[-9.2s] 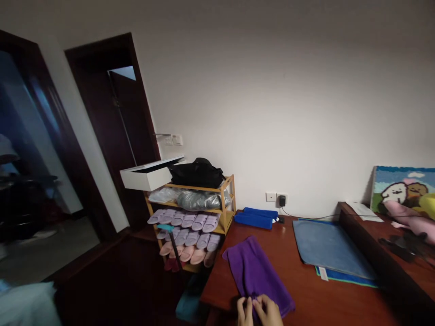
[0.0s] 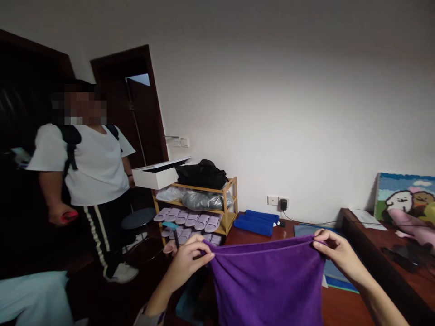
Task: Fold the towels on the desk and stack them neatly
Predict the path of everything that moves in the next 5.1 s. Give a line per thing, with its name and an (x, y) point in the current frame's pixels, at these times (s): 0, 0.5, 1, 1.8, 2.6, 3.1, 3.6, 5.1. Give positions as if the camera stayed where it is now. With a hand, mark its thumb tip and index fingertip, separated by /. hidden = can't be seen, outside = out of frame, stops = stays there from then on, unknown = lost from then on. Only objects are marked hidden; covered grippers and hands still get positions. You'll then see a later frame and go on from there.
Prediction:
purple towel: (268, 290) (288, 303) (282, 276) (268, 272) (268, 274) (266, 281) stops
left hand: (214, 255)/(211, 258) (229, 269)/(225, 272) (231, 243)/(228, 246) (232, 294)/(230, 297) (232, 296)/(227, 301) (229, 300)/(226, 304) (230, 301)/(226, 305) unknown
right hand: (315, 244)/(317, 245) (352, 281)/(356, 286) (336, 263)/(341, 267) (304, 316)/(305, 312) (307, 305)/(317, 322) (305, 315)/outside (305, 304)/(306, 315) (296, 258)/(296, 255)

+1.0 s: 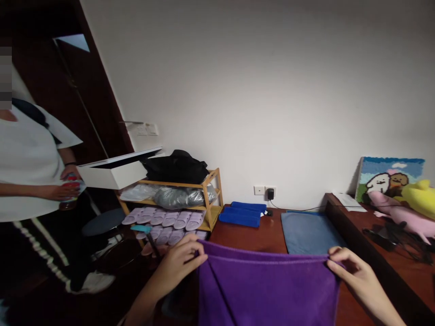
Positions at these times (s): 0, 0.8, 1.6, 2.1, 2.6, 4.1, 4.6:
purple towel: (269, 294) (255, 269) (254, 275) (253, 282) (253, 281) (251, 278) (252, 272)
left hand: (206, 256)/(202, 260) (216, 300)/(213, 303) (214, 307)/(209, 311) (211, 312)/(208, 313) (212, 312)/(208, 313) unknown
right hand: (328, 264)/(332, 266) (291, 309)/(292, 303) (294, 301)/(304, 314) (293, 311)/outside (292, 296)/(293, 306) (283, 249)/(283, 246) (271, 253)/(277, 243)

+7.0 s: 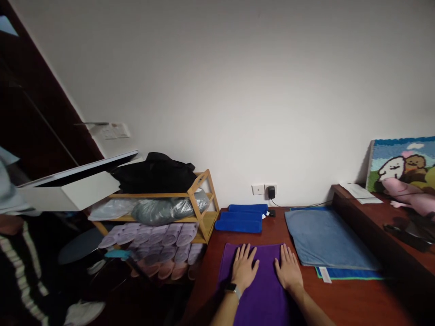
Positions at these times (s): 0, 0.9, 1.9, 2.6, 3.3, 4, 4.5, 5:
left hand: (256, 261)/(254, 248) (260, 262)/(260, 248) (270, 257)/(269, 245) (232, 267)/(230, 253) (219, 307)/(217, 286) (248, 311)/(243, 287) (221, 316)/(213, 294) unknown
right hand: (277, 259)/(282, 246) (277, 256)/(282, 243) (277, 254)/(282, 241) (281, 271)/(281, 255) (285, 301)/(288, 280) outside/(293, 307) (283, 295)/(282, 273) (276, 253)/(281, 241)

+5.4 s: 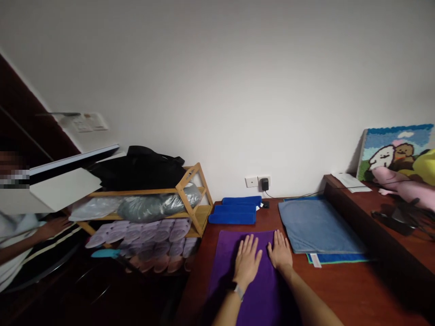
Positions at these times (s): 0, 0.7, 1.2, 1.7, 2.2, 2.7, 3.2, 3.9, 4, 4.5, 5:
left hand: (258, 252)/(256, 237) (227, 243)/(221, 234) (262, 266)/(259, 250) (226, 292)/(226, 273) (230, 317)/(226, 291) (219, 321)/(218, 297) (205, 294)/(205, 287) stops
right hand: (271, 243)/(276, 231) (268, 239)/(274, 228) (272, 265)/(276, 250) (281, 301)/(284, 278) (286, 313)/(287, 287) (292, 320)/(289, 295) (297, 251)/(295, 243) (296, 248)/(294, 249) (296, 249)/(294, 250) (311, 251)/(311, 239) (291, 265)/(292, 249)

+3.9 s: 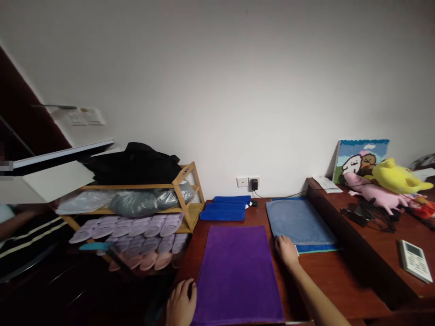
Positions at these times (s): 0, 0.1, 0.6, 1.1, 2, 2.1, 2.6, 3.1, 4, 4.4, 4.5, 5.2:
left hand: (193, 285)/(193, 280) (193, 285)/(193, 280) (193, 285)/(193, 280) (192, 285)/(194, 280) (240, 289)/(240, 270) (239, 288)/(239, 269) (236, 293)/(238, 272) (247, 239)/(246, 229) (253, 255)/(252, 243) (231, 261)/(228, 248) (212, 265)/(208, 252) (218, 305)/(219, 284)
right hand: (278, 241)/(277, 243) (278, 243)/(277, 244) (291, 244)/(292, 234) (273, 256)/(274, 242) (266, 286)/(268, 270) (263, 267)/(264, 253) (257, 236)/(261, 227) (257, 236)/(261, 227) (258, 249)/(261, 237) (258, 258)/(263, 245) (258, 257)/(263, 245) (264, 304)/(264, 283)

